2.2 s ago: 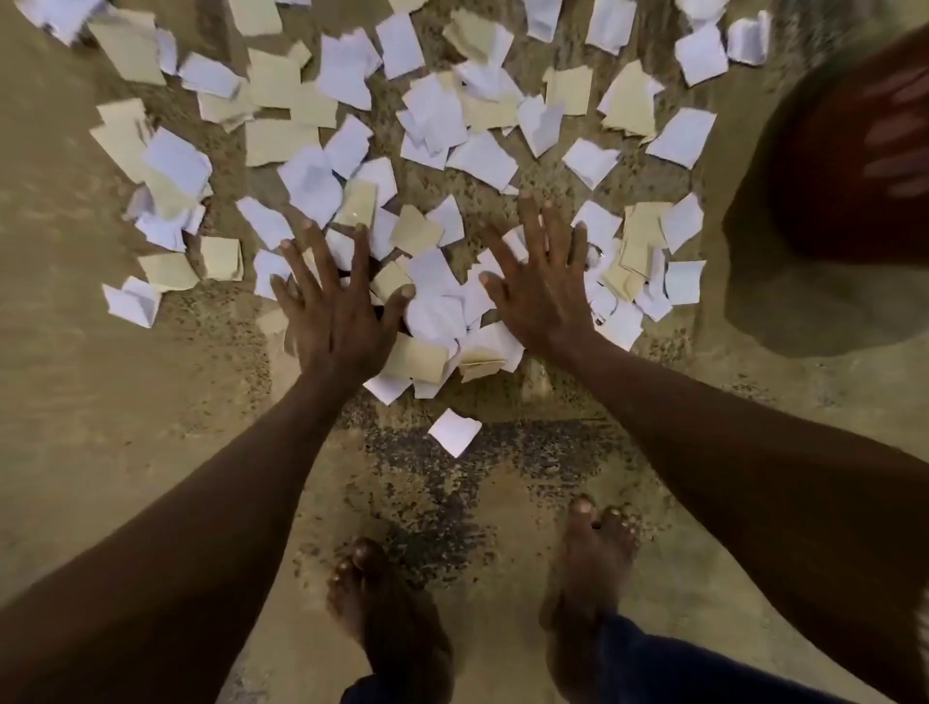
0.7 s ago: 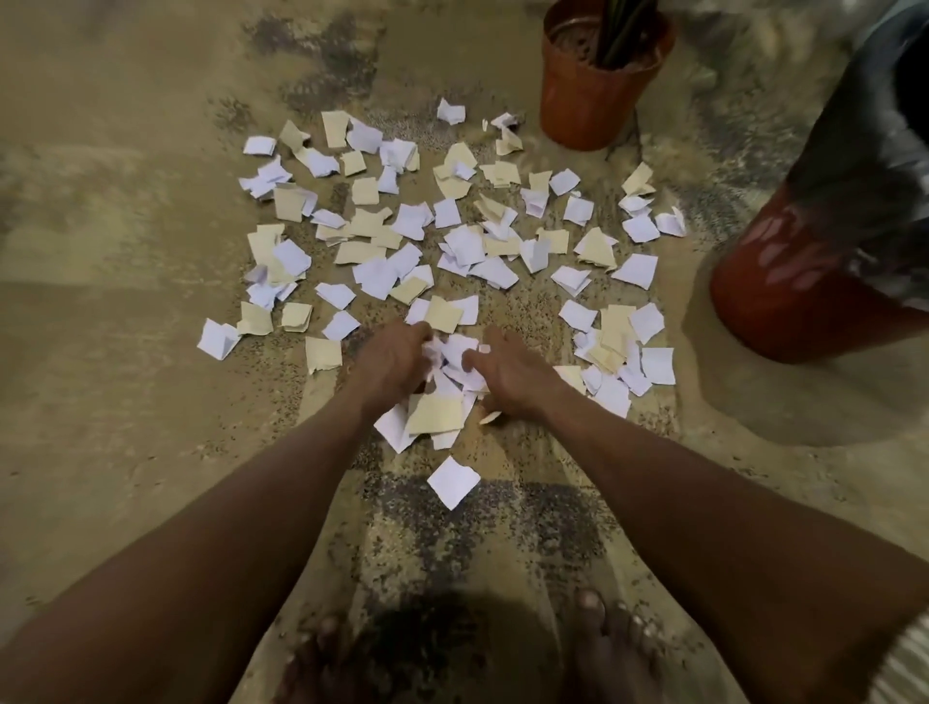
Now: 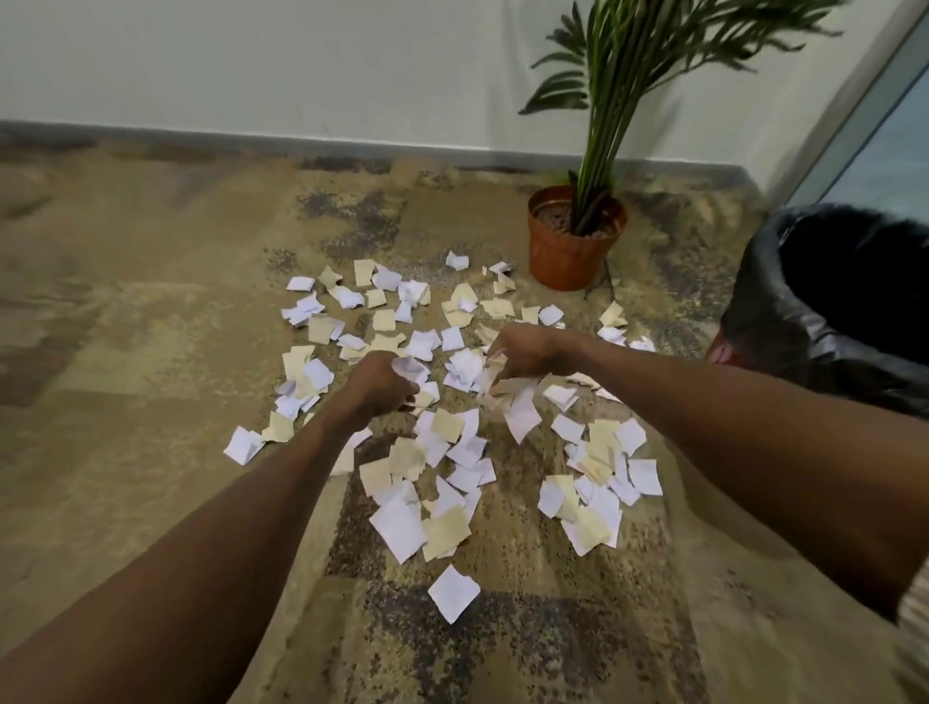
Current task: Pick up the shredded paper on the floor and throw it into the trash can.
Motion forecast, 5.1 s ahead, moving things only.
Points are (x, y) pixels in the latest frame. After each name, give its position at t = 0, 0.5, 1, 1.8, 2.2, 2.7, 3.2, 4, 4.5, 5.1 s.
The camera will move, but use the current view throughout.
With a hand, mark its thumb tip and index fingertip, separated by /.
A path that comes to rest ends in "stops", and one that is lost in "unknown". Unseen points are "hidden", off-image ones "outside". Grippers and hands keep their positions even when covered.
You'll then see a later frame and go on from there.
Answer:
bunch of paper scraps: (411, 375) (512, 350) (694, 249) hidden hidden hidden hidden hidden hidden hidden
bunch of paper scraps: (493, 370) (530, 305) (782, 203) hidden hidden hidden hidden hidden hidden hidden
bunch of paper scraps: (578, 508) (578, 508) (578, 508) (578, 508) (578, 508) (576, 487) (547, 460) (589, 287) (897, 259) hidden
bunch of paper scraps: (598, 450) (598, 450) (598, 450) (598, 450) (598, 450) (593, 462) (592, 451) (663, 272) (883, 281) hidden
left hand: (414, 389)/(411, 379) (525, 340)/(515, 347) (705, 258)/(689, 254) (767, 199)/(773, 218) (544, 397)/(523, 378) (609, 536)/(586, 474) (546, 466)/(554, 473) (581, 304)/(596, 277) outside (602, 279)/(606, 287)
right hand: (492, 384)/(492, 365) (524, 304)/(528, 289) (764, 206)/(795, 187) (905, 198)/(891, 211) (567, 368)/(573, 340) (597, 501)/(575, 426) (599, 453)/(593, 439) (684, 287)/(690, 282) (897, 292)/(920, 279) (748, 216)/(737, 217)

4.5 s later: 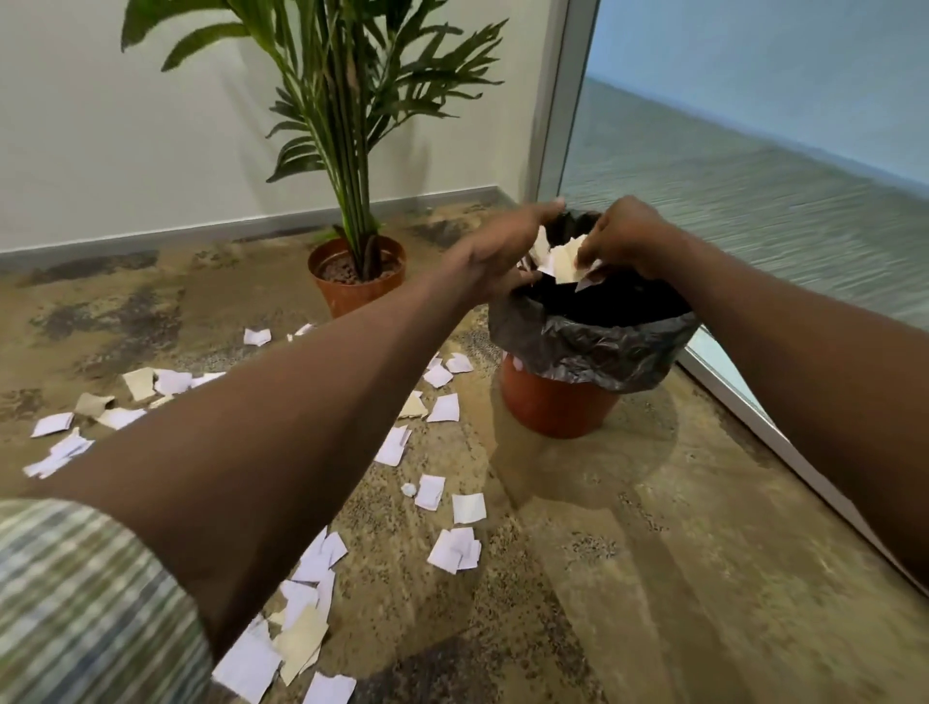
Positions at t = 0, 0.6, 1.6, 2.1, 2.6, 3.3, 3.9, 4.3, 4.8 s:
bunch of paper scraps: (231, 584) (231, 584) (244, 576) (218, 555) (202, 466) (417, 236) hidden hidden hidden
bunch of paper scraps: (299, 532) (299, 532) (283, 549) (292, 503) (293, 418) (500, 216) hidden hidden hidden
left hand: (563, 214)/(572, 229) (360, 323)/(369, 328) (259, 630)/(235, 560) (222, 577)/(211, 586) (228, 482)/(216, 486) (449, 268)/(442, 268) (549, 236)/(544, 236) (422, 269)/(434, 262) (342, 507)/(325, 467)
right hand: (579, 268)/(590, 254) (454, 237)/(450, 239) (331, 570)/(247, 545) (311, 508)/(300, 511) (307, 435)/(299, 430) (495, 246)/(492, 235) (582, 256)/(586, 252) (524, 209)/(513, 215) (428, 464)/(410, 407)

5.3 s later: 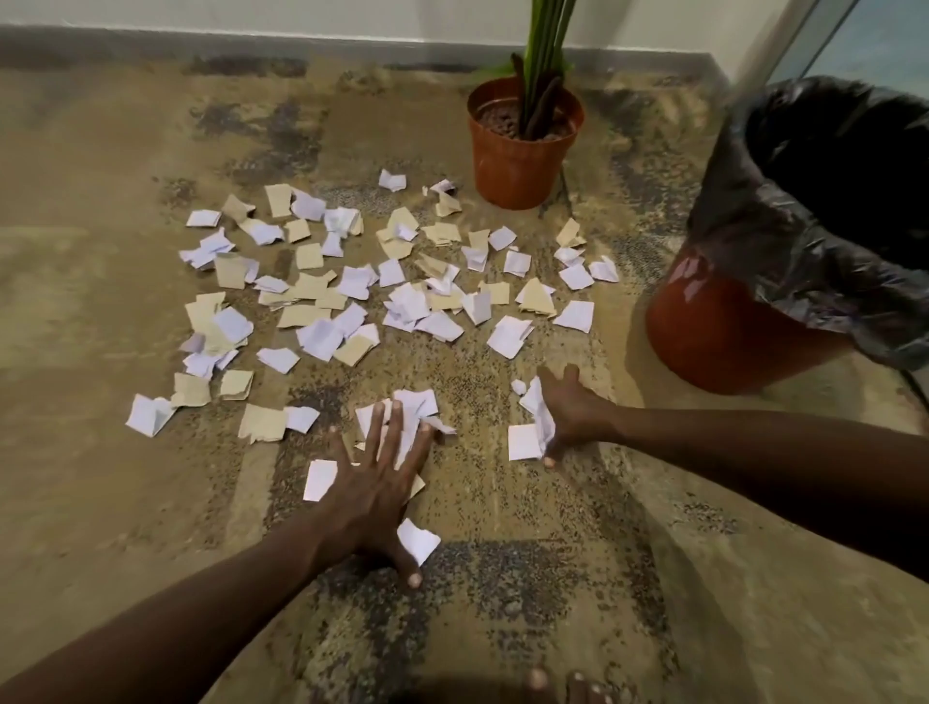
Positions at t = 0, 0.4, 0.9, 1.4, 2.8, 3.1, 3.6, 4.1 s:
bunch of paper scraps: (370, 476) (372, 448) (387, 437) (377, 416) (926, 123) hidden hidden hidden
bunch of paper scraps: (539, 412) (497, 405) (424, 415) (459, 391) outside hidden hidden hidden
left hand: (427, 582)/(420, 427) (414, 503)/(350, 409) (405, 471)/(378, 394) (388, 427)/(377, 421) outside (847, 78)/(902, 77) (455, 302)/(451, 305) (420, 465)/(403, 388)
right hand: (540, 464)/(540, 376) (508, 453)/(493, 350) (441, 471)/(395, 388) (440, 407)/(445, 383) outside (928, 116)/outside (564, 200)/(571, 190) (459, 478)/(434, 441)

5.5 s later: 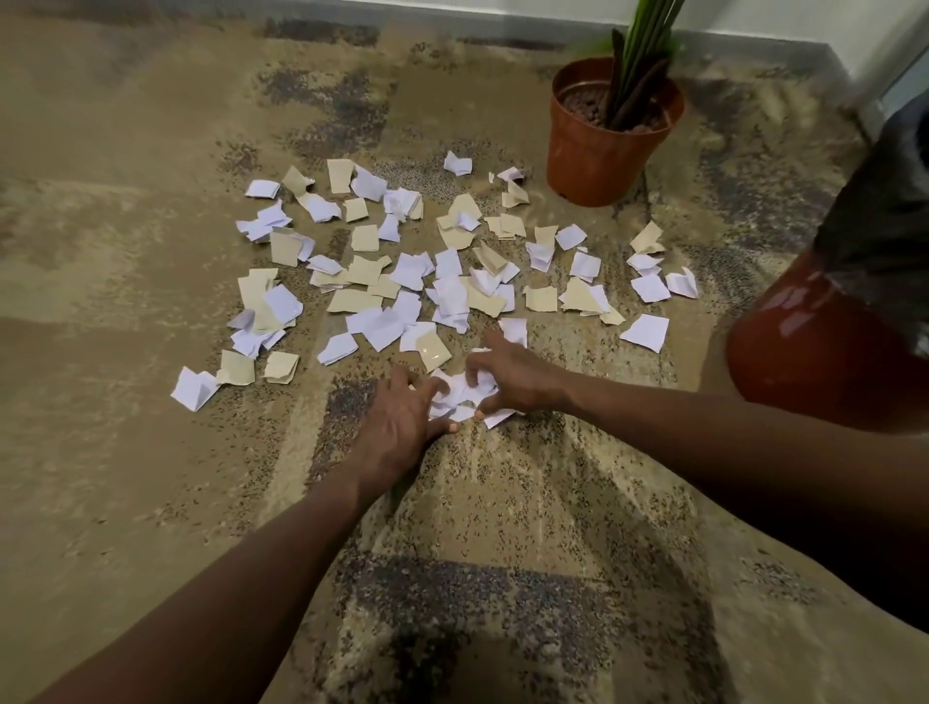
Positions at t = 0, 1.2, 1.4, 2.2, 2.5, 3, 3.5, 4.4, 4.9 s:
bunch of paper scraps: (441, 402) (407, 400) (405, 394) (445, 312) (549, 203) outside hidden hidden hidden
bunch of paper scraps: (480, 389) (470, 380) (478, 377) (532, 288) (655, 188) outside hidden hidden hidden
bunch of paper scraps: hidden hidden hidden hidden hidden hidden hidden (663, 277) (648, 265)
left hand: (457, 423)/(443, 387) (401, 407)/(403, 397) (398, 399)/(401, 390) (455, 335)/(438, 333) (564, 236)/(542, 226) outside outside (414, 388)/(324, 375) (465, 349)/(410, 309)
right hand: (479, 413)/(474, 380) (469, 403)/(466, 375) (475, 388)/(482, 359) (530, 310)/(550, 276) (644, 210)/(660, 192) outside outside (668, 410)/(681, 387) (627, 279)/(661, 260)

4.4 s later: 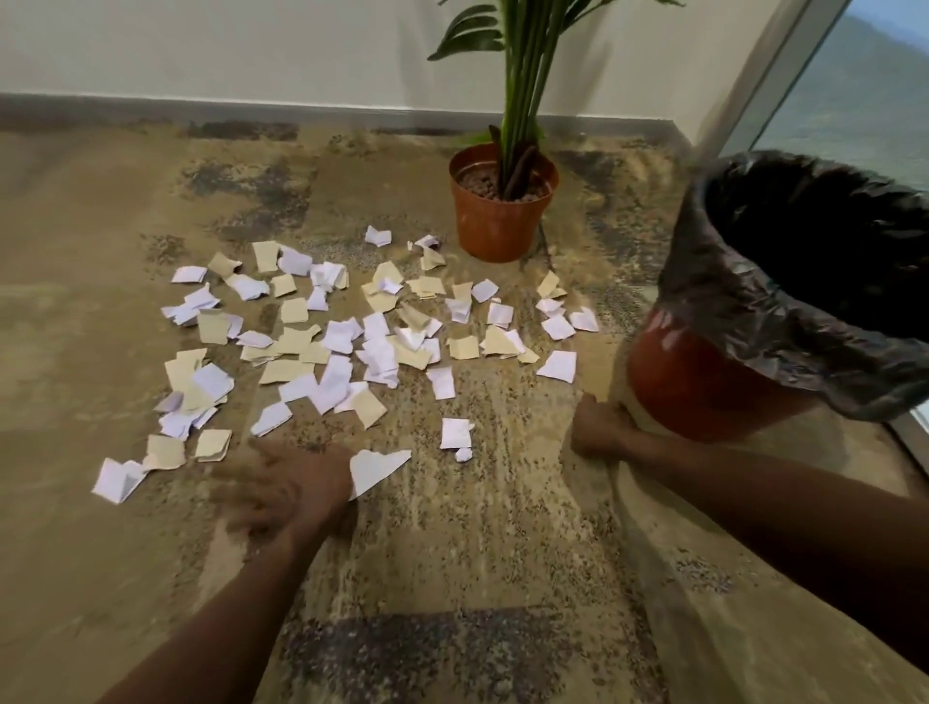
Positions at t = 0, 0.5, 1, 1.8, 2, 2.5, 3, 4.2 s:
bunch of paper scraps: (328, 389) (337, 385) (360, 374) (369, 326) (394, 294) (513, 200) (827, 181) hidden
bunch of paper scraps: (562, 316) (550, 307) (500, 321) (516, 260) (529, 234) (626, 168) (864, 218) hidden
left hand: (348, 445)/(256, 446) (395, 402)/(339, 371) (392, 406)/(364, 372) (355, 322)/(359, 312) (373, 294)/(376, 279) (497, 209)/(491, 188) (814, 160)/(786, 145) (379, 390)/(358, 335)
right hand: (584, 433)/(594, 410) (533, 321)/(561, 302) (480, 367)/(488, 314) (511, 282)/(512, 277) (524, 256)/(522, 250) (608, 194)/(608, 181) (847, 212)/(864, 199) (532, 333)/(540, 324)

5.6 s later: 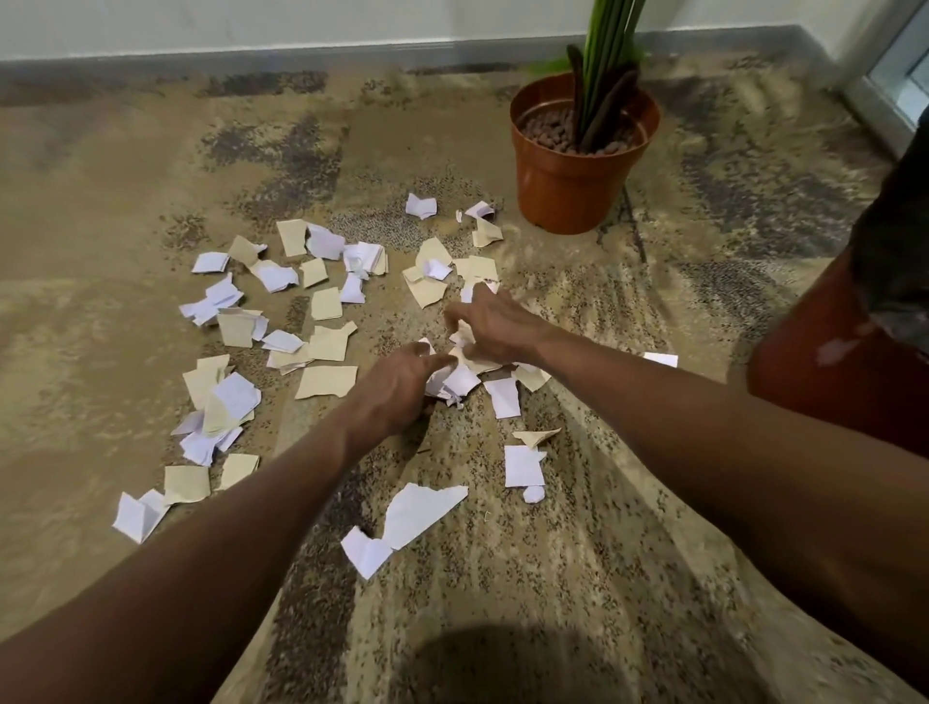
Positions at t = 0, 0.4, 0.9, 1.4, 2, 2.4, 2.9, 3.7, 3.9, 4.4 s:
bunch of paper scraps: (440, 372) (450, 377) (427, 371) (467, 248) outside hidden hidden hidden hidden hidden
bunch of paper scraps: (469, 337) (503, 320) (536, 292) (636, 192) outside hidden hidden hidden hidden hidden
small bunch of white and tan paper scraps: (659, 360) (659, 360) (659, 360) (659, 360) (659, 360) (659, 360) (659, 360) (610, 364) (605, 364) (614, 364)
left hand: (427, 396)/(455, 353) (436, 389)/(434, 393) (410, 395)/(412, 417) (464, 288)/(473, 286) outside outside (706, 229)/(718, 214) (402, 432)/(414, 364) (392, 433)/(415, 362) (396, 426)/(412, 364)
right hand: (465, 351)/(456, 328) (515, 320)/(512, 309) (541, 293)/(547, 281) (639, 198)/(643, 185) outside outside outside (602, 384)/(611, 354) (606, 372)/(615, 353) (600, 377)/(621, 359)

